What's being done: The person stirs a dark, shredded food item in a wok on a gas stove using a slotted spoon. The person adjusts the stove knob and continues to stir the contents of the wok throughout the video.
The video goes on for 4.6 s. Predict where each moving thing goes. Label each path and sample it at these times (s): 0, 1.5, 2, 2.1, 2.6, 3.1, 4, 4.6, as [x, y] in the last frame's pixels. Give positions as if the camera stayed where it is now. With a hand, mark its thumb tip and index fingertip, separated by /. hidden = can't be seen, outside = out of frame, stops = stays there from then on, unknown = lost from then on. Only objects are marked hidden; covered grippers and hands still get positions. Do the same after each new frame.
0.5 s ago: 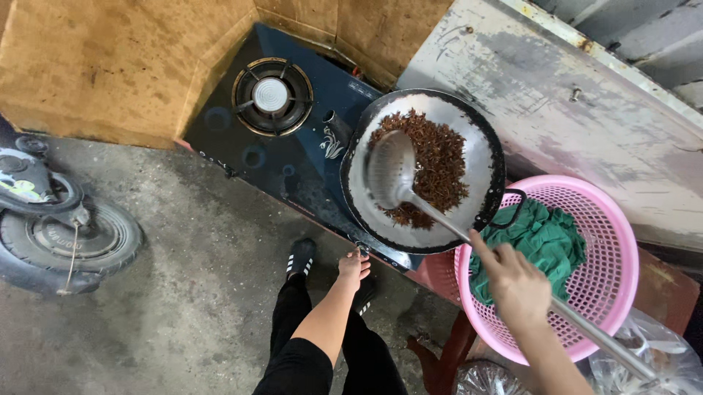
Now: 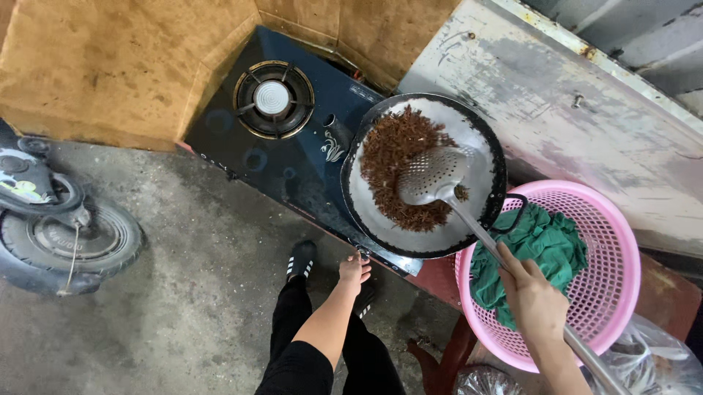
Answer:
metal slotted spoon: [456, 204] [456, 189] [456, 210] [481, 207] [538, 248] [597, 334] outside outside
green cloth: [538, 250] [538, 250] [538, 250] [538, 250] [538, 250] [538, 250] [544, 265] outside
black stove knob: [362, 252] [363, 251] [363, 252] [366, 252] [374, 254] [377, 251] [513, 308] [513, 308]
left hand: [360, 252]/[362, 255] [362, 255]/[364, 254] [367, 258]/[375, 254] [363, 262]/[371, 259] [358, 256]/[367, 257] [368, 254]/[361, 253] [497, 304]/[488, 286] outside
right hand: [501, 272]/[504, 245] [470, 271]/[476, 251] [471, 299]/[478, 276] [483, 302]/[490, 279] [479, 343]/[485, 317] outside/[502, 393] [659, 383]/[653, 372] [600, 358]/[650, 341]

